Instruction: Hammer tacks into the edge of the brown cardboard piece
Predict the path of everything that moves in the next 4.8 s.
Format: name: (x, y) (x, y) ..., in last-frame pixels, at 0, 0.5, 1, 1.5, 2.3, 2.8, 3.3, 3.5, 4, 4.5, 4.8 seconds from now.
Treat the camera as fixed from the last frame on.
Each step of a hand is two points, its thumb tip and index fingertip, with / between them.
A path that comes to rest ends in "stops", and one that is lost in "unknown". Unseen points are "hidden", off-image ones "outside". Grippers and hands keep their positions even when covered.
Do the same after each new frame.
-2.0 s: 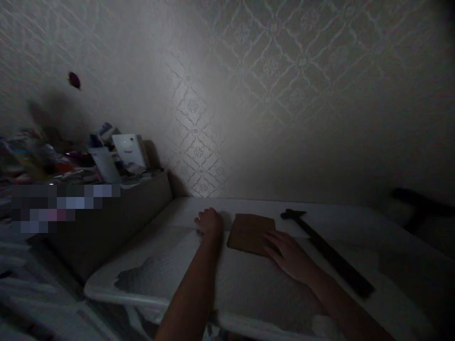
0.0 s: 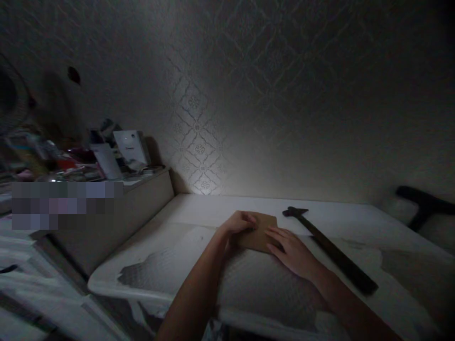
dark long-handled hammer: (329, 247) (329, 246) (323, 231) (305, 234) (305, 234) stops
brown cardboard piece: (256, 232) (256, 232) (258, 227) (260, 223) stops
right hand: (269, 244)/(264, 234) (311, 232)/(313, 224) (313, 228)/(307, 215) (297, 232)/(290, 219) stops

